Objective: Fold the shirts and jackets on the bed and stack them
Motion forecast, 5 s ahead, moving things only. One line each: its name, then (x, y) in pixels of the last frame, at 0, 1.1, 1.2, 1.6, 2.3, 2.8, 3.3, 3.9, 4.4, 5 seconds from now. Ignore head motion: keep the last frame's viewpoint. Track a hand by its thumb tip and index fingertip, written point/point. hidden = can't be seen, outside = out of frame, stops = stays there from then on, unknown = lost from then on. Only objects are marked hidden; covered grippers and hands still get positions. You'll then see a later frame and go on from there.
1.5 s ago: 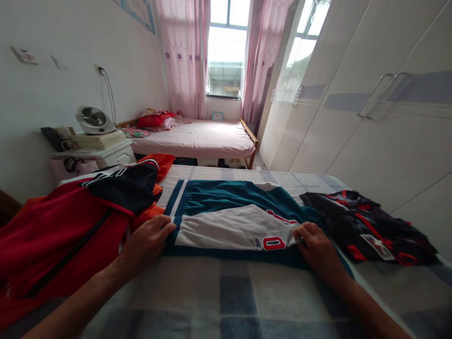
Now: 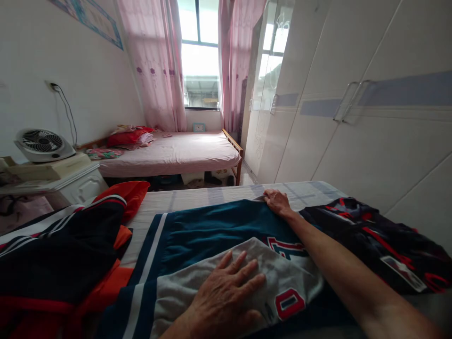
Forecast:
teal and grey varsity jacket: (230, 259) (235, 261) (237, 263) (229, 260) (239, 277) (229, 275) (226, 275) (227, 281) (231, 276) (237, 273)
left hand: (261, 320)/(268, 278) (246, 279)/(253, 257) (218, 238)/(226, 224) (177, 218)/(176, 210) (144, 268)/(157, 267) (193, 263)/(191, 242) (193, 266)/(191, 244) (191, 268)/(189, 246) (176, 269)/(187, 247) (238, 226)/(231, 235)
right hand: (264, 200)/(262, 199) (265, 196)/(269, 203) (267, 199)/(271, 205) (273, 204)/(270, 204) (309, 241)/(296, 237) (228, 221)/(230, 222) (245, 211)/(243, 213) (278, 242)/(263, 236) (300, 234)/(291, 228) (305, 247)/(291, 239)

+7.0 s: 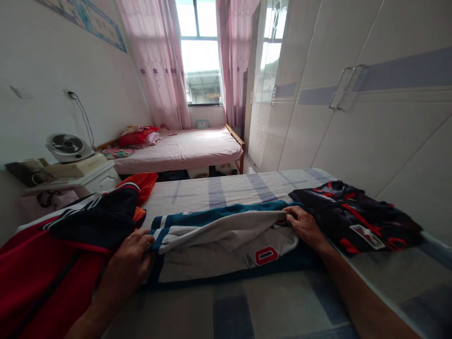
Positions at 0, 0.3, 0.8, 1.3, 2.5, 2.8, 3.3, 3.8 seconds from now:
teal and grey varsity jacket: (230, 243) (225, 243) (222, 244) (227, 245) (237, 244) (238, 243) (174, 239) (177, 248)
left hand: (152, 246)/(156, 239) (149, 226)/(151, 222) (156, 224)/(154, 213) (186, 248)/(188, 230) (237, 250)/(233, 232) (236, 247)/(234, 233) (204, 243)/(217, 237) (150, 291)/(158, 287)
right hand: (287, 214)/(281, 213) (287, 200)/(281, 203) (282, 195)/(280, 202) (258, 214)/(257, 206) (313, 235)/(306, 230) (309, 230)/(304, 224) (149, 206)/(158, 203) (210, 211)/(216, 210)

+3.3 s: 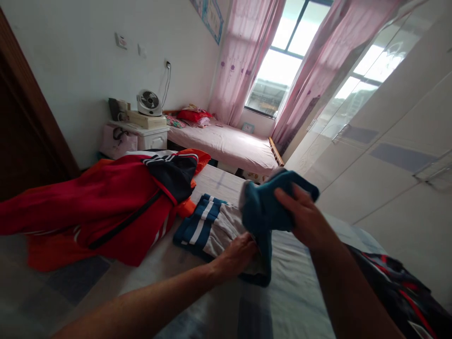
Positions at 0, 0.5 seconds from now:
teal and grey varsity jacket: (244, 226) (223, 231)
left hand: (260, 243)/(268, 244) (203, 254)/(206, 255)
right hand: (255, 192)/(252, 191) (258, 215)/(259, 216)

